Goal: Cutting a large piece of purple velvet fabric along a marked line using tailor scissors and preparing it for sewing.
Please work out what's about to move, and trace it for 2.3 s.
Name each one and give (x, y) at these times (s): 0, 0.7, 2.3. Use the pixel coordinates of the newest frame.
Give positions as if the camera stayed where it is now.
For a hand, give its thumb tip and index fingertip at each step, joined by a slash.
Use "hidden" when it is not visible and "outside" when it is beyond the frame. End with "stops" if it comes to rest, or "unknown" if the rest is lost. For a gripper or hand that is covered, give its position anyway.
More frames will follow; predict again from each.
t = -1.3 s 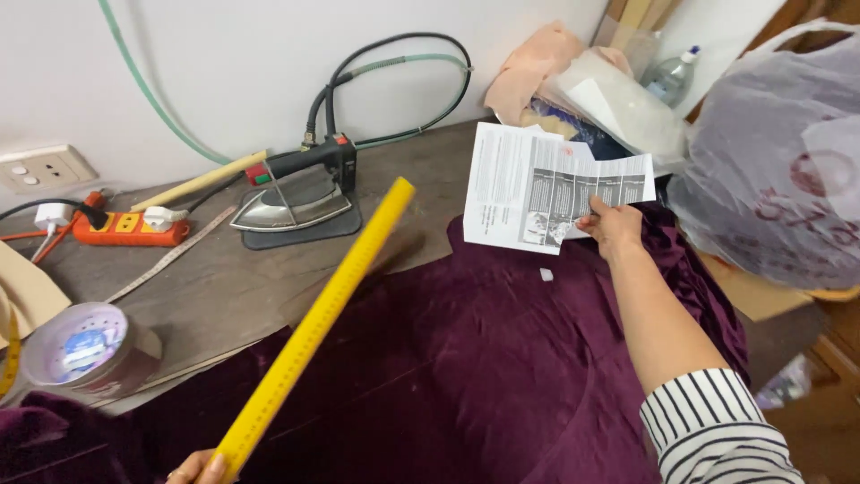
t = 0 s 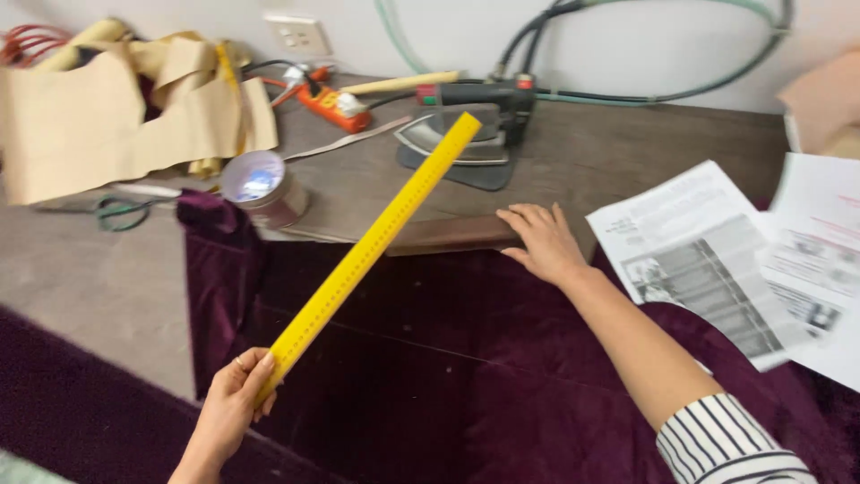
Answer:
yellow ruler: (365, 253) (147, 249) hidden
flat brown wooden bar: (464, 234) (506, 221) (488, 218)
left hand: (272, 358)/(282, 372) (136, 354)/(151, 356) unknown
right hand: (508, 252)/(502, 213) (444, 230)/(450, 212) outside/(647, 483)

